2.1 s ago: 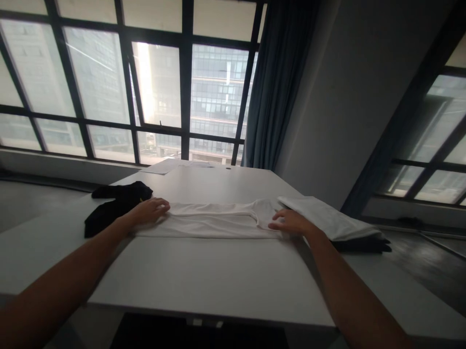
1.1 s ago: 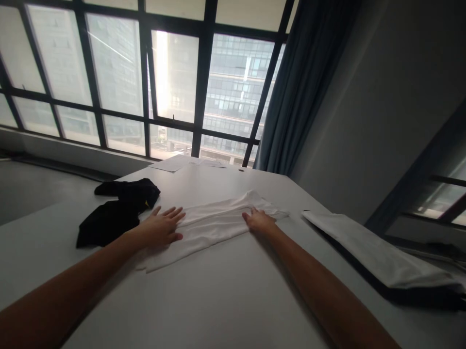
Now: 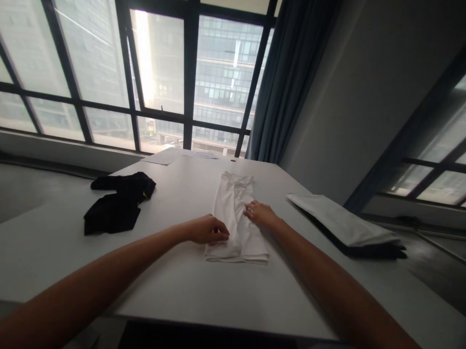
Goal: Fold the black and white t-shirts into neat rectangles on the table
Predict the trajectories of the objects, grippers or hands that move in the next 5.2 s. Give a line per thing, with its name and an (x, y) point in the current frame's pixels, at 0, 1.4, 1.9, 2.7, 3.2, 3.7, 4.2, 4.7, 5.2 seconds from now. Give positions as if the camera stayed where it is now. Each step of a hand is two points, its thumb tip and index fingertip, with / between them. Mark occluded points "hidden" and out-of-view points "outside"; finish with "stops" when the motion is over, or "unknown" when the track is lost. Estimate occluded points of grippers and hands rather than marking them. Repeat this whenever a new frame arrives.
white t-shirt: (234, 215) (246, 224) (244, 224) (237, 220) (236, 217) (237, 218) (237, 233) (237, 232) (242, 234)
left hand: (228, 239)/(228, 240) (230, 265)/(229, 264) (220, 239)/(224, 242) (219, 215)/(215, 209) (218, 224)/(219, 210) (224, 226)/(227, 214) (231, 242)/(233, 229) (208, 243)/(218, 231) (222, 240)/(220, 242)
right hand: (245, 211)/(245, 207) (268, 259)/(268, 259) (274, 250)/(260, 235) (261, 217)/(262, 222) (256, 224)/(253, 217) (253, 219)/(252, 212) (246, 225)/(245, 213) (270, 236)/(256, 218) (266, 236)/(262, 237)

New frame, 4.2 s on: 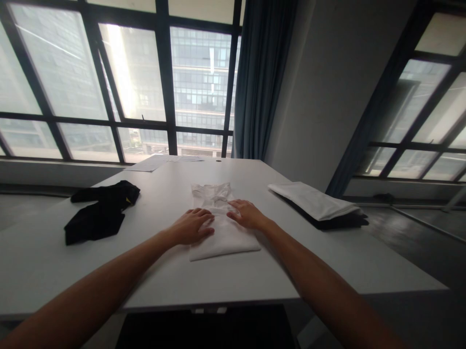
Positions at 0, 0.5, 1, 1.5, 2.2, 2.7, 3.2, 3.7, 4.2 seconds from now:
white t-shirt: (220, 223) (218, 222) (223, 220) (218, 217) (213, 216) (214, 217) (216, 210) (296, 168) (314, 191)
left hand: (214, 231)/(216, 220) (191, 234)/(201, 223) (201, 227)/(201, 231) (198, 213)/(195, 203) (210, 221)/(207, 209) (204, 218)/(197, 206) (199, 216)/(195, 204) (199, 219)/(195, 209) (198, 219)/(196, 210)
right hand: (228, 215)/(227, 205) (251, 222)/(239, 208) (243, 220)/(241, 222) (234, 211)/(236, 200) (219, 216)/(222, 206) (228, 209)/(234, 198) (228, 195)/(230, 190) (311, 158)/(317, 155) (293, 188)/(297, 189)

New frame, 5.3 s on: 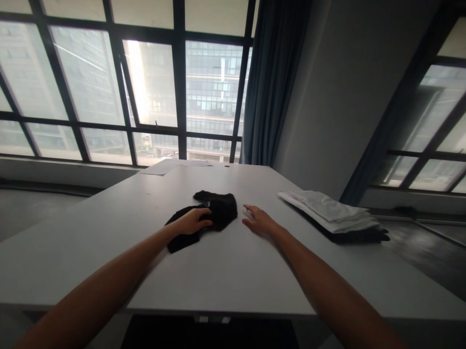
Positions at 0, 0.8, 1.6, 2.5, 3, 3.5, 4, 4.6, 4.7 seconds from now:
black t-shirt with yellow and white print: (205, 216) (211, 213) (227, 222) (214, 236) (215, 223) (219, 211) (219, 199) stops
right hand: (244, 220)/(243, 206) (264, 216)/(268, 215) (275, 197)/(282, 202) (274, 196)/(277, 193) (244, 211)/(247, 203) unknown

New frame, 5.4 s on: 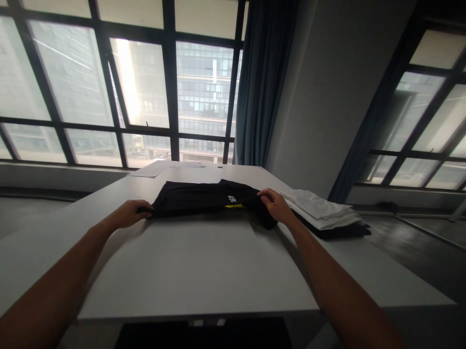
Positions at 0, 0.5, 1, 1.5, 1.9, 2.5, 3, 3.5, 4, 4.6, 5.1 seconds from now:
black t-shirt with yellow and white print: (210, 199) (212, 212) (212, 214) (212, 212) (209, 212) (209, 213) (210, 220) (208, 220) (205, 231) (197, 235) (200, 230)
left hand: (152, 214)/(152, 213) (142, 237)/(143, 235) (128, 242)/(146, 230) (140, 225)/(139, 227) (146, 207)/(143, 207) (144, 220)/(144, 213) (140, 228)/(140, 222) (159, 229)/(161, 219) (157, 213)/(155, 214) (151, 198)/(153, 198) (147, 210)/(149, 211)
right hand: (260, 197)/(257, 196) (261, 220)/(258, 213) unknown

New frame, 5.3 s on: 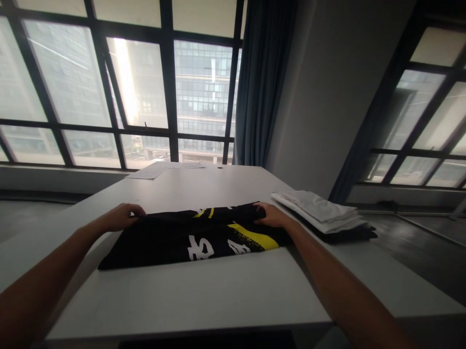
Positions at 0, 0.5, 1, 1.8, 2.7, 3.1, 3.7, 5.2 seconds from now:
black t-shirt with yellow and white print: (201, 236) (202, 236) (206, 235) (192, 220) (197, 214) (203, 215) (228, 230) (233, 255)
left hand: (144, 221)/(146, 221) (135, 220)/(140, 220) (163, 236)/(167, 221) (149, 218)/(151, 218) (156, 224)/(160, 226) (162, 232)/(169, 229) (212, 241)/(213, 238) (225, 214)/(223, 217)
right hand: (257, 222)/(252, 207) (260, 219)/(257, 217) unknown

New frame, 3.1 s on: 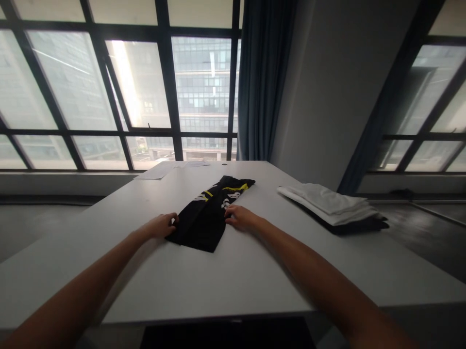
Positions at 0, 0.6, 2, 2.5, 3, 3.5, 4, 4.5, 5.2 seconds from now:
black t-shirt with yellow and white print: (210, 210) (235, 225) (241, 248) (239, 236) (230, 212) (231, 214) (232, 211) (227, 212) (227, 210)
left hand: (172, 228)/(178, 225) (220, 235)/(221, 232) (232, 209)/(230, 212) (220, 193)/(218, 191) (221, 190)/(215, 185) (222, 223)/(225, 216) (215, 231)/(216, 234) (208, 212)/(209, 214) (208, 225)/(209, 215)
right hand: (227, 223)/(223, 218) (248, 227)/(249, 221) (248, 199)/(255, 199) (243, 196)/(242, 192) (233, 196)/(233, 189) (253, 221)/(245, 214) (259, 223)/(253, 224) (248, 211)/(245, 214) (253, 220)/(246, 215)

